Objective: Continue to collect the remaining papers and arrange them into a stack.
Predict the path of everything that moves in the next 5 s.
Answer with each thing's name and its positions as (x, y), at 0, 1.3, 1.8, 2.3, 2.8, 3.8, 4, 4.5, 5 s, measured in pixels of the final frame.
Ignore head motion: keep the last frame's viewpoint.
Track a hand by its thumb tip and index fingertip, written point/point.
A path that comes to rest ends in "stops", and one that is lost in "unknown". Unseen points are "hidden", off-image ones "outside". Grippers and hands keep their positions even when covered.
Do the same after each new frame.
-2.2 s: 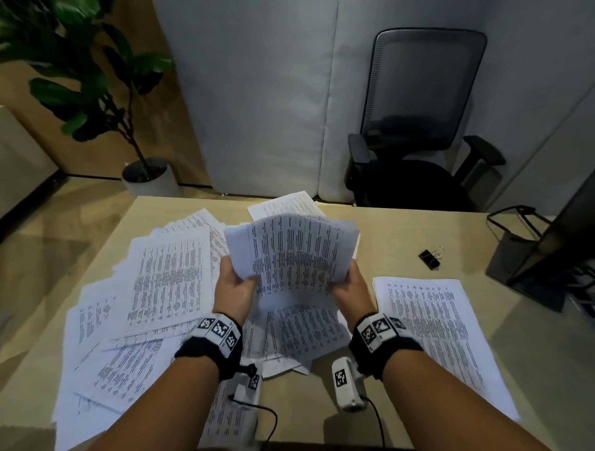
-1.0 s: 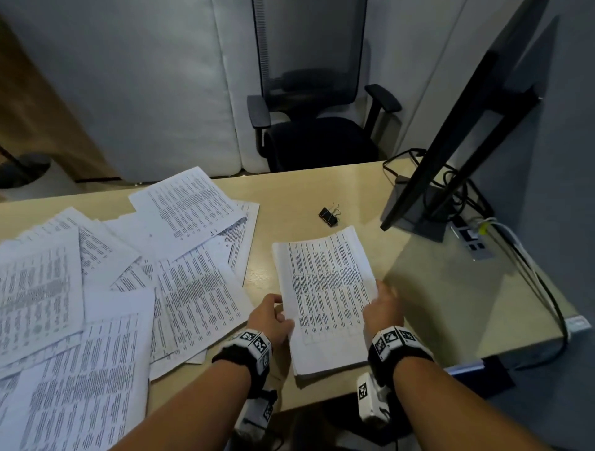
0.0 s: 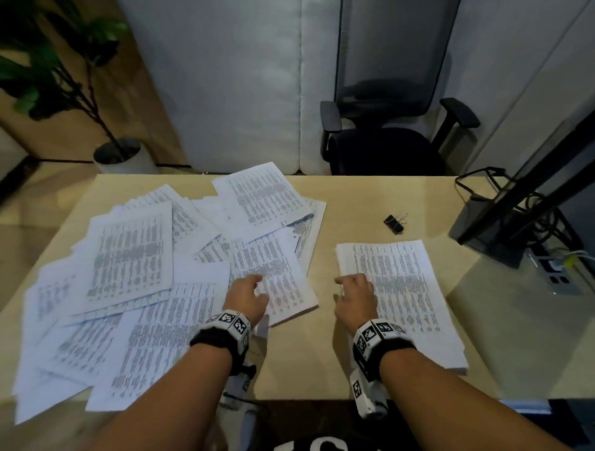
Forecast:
stack of printed sheets: hidden (243, 254) (275, 235) (215, 253) (215, 280) (226, 291) (224, 276) (227, 296) (232, 287)
loose pile of printed papers: (177, 279) (154, 274) (62, 212) stops
left hand: (265, 293)/(260, 275) (169, 301)/(156, 278) (175, 311)/(166, 281) (168, 250)/(157, 242) (148, 289)/(150, 288) (141, 296)/(132, 288) (150, 290)/(150, 285) (160, 293)/(155, 279) (179, 294)/(177, 294)
right hand: (342, 296)/(336, 279) (272, 282)/(272, 284) (318, 230)/(315, 234) (259, 226)/(263, 219) (265, 248)/(265, 259) (284, 268)/(277, 266) (277, 258)/(273, 252) (277, 269)/(274, 266) (273, 273)/(269, 257)

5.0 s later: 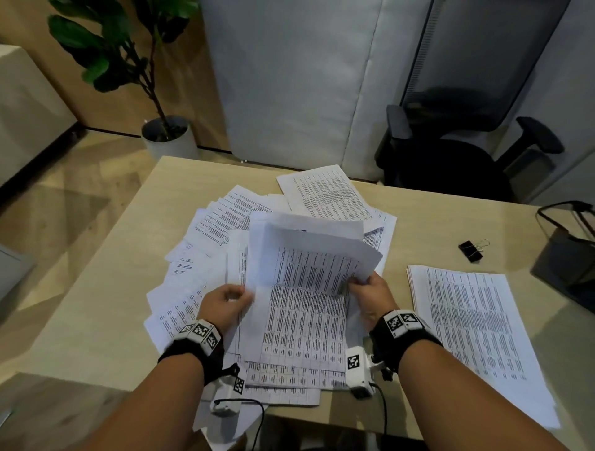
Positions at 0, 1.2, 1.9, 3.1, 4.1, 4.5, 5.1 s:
stack of printed sheets: (305, 298) (292, 252) (304, 245) (464, 339) (477, 334) stops
stack of printed sheets: hidden hidden hidden (277, 333) (276, 330) (282, 338) (325, 307)
left hand: (252, 297)/(249, 297) (261, 235)/(241, 211) (263, 267)/(262, 264) (422, 349)/(416, 328) (240, 322)/(227, 300) (238, 329)/(230, 309) (235, 314)/(220, 282)
right hand: (347, 288)/(344, 271) (334, 240)/(342, 221) (352, 264)/(345, 254) (521, 355)/(532, 323) (343, 315)/(339, 307) (317, 311)/(322, 301) (370, 286)/(366, 281)

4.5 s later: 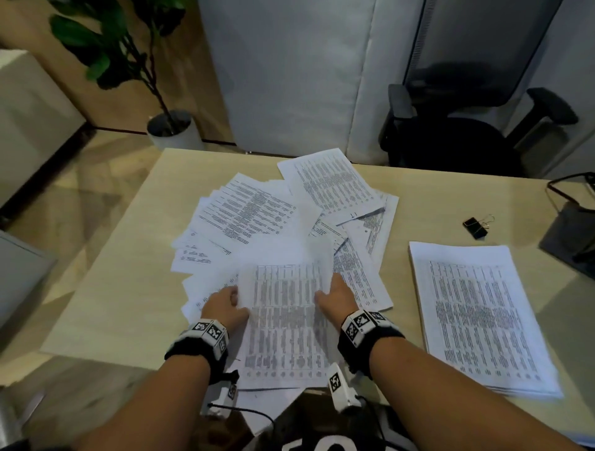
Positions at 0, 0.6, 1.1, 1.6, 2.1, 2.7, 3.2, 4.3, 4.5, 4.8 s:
stack of printed sheets: (284, 316) (324, 285) (323, 278) (318, 283) (316, 276) (295, 322) (301, 247) (326, 224) (322, 226) (361, 232)
left hand: (242, 310)/(235, 292) (240, 297)/(225, 267) (243, 257)/(245, 252) (254, 276)/(252, 268) (269, 278)/(274, 264) (232, 302)/(238, 297) (258, 247)/(238, 232) (277, 220)/(268, 198) (281, 241)/(281, 225) (313, 234)/(307, 222)
right hand: (318, 291)/(323, 282) (370, 264)/(366, 260) (372, 262)/(368, 251) (373, 261)/(371, 256) (352, 262)/(359, 247) (331, 286)/(329, 281) (346, 231)/(345, 214) (373, 210)/(382, 182) (363, 239)/(360, 226) (414, 230)/(413, 218)

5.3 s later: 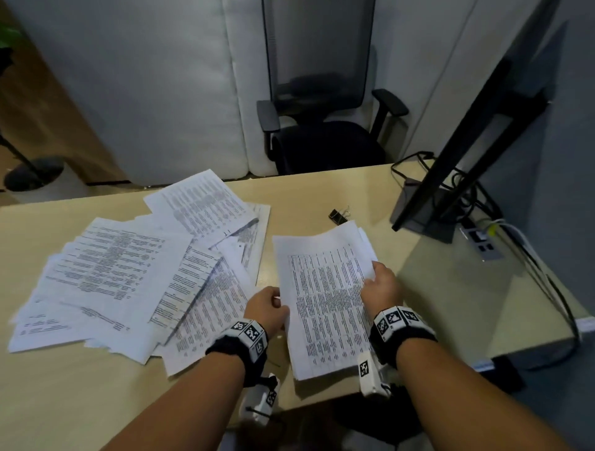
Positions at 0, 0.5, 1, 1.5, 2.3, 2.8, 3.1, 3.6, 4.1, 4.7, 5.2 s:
stack of printed sheets: (327, 299) (339, 299) (345, 293) stops
stack of printed sheets: (113, 267) (113, 267) (113, 267) (113, 267) (130, 269) (142, 292) (152, 304) (157, 315) (188, 295) (181, 269) (158, 323)
loose pile of printed papers: (167, 274) (167, 274) (167, 274) (167, 274) (151, 271) (129, 298) (98, 313) outside stops
left hand: (284, 309)/(288, 297) (299, 306)/(297, 294) (268, 296)/(262, 279) (159, 312)/(154, 298) (131, 317)/(119, 289) (144, 355)/(122, 320) (122, 337)/(82, 322) (134, 351)/(91, 318) (128, 336)/(100, 313) (101, 287)/(130, 311) (97, 335)/(92, 343)
right hand: (371, 281)/(369, 263) (386, 286)/(379, 262) (334, 284)/(324, 265) (241, 294)/(238, 280) (195, 292)/(195, 267) (206, 322)/(205, 298) (203, 300)/(215, 285) (176, 288)/(182, 277) (215, 261)/(212, 264) (216, 252)/(218, 242) (198, 286)/(196, 287)

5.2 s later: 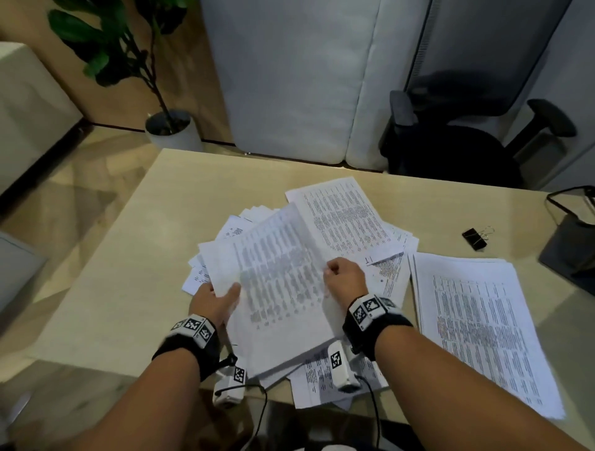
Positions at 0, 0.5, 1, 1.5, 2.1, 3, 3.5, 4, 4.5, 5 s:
stack of printed sheets: (274, 288) (259, 306) (249, 268) (228, 291) (246, 262) (275, 230) (234, 283) (232, 281) (267, 282) (280, 276)
left hand: (237, 285)/(228, 290) (218, 310)/(207, 303) (218, 272)/(202, 270) (194, 300)/(183, 296) (209, 276)/(205, 276) (242, 245)/(227, 230) (197, 303)/(191, 306) (198, 309)/(191, 304) (224, 293)/(224, 266) (243, 289)/(231, 306)
right hand: (329, 269)/(325, 269) (317, 292)/(322, 281) (307, 249)/(301, 251) (297, 263)/(298, 242) (321, 230)/(318, 227) (320, 250)/(319, 229) (310, 274)/(318, 260) (315, 250)/(317, 250) (366, 192)/(363, 193) (328, 268)/(337, 275)

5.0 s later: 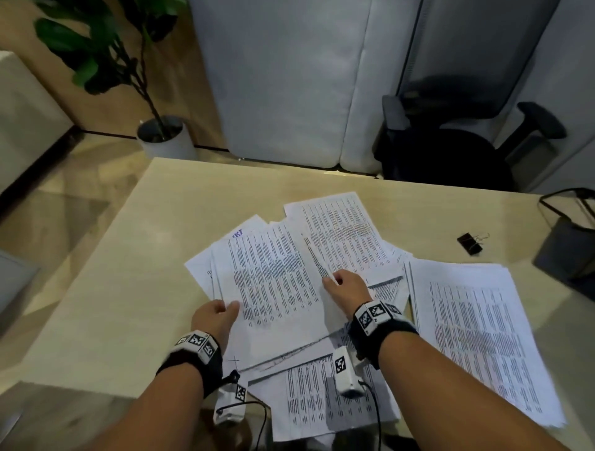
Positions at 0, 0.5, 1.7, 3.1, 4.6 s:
stack of printed sheets: (274, 288) (269, 294) (284, 231) (409, 295) (489, 327)
left hand: (237, 301)/(224, 318) (228, 306)/(218, 300) (241, 257)/(231, 233) (358, 296)/(364, 274) (354, 309)/(350, 292)
right hand: (324, 278)/(333, 285) (339, 284)/(333, 282) (330, 255)/(335, 218) (467, 309)/(459, 291) (432, 323)/(420, 305)

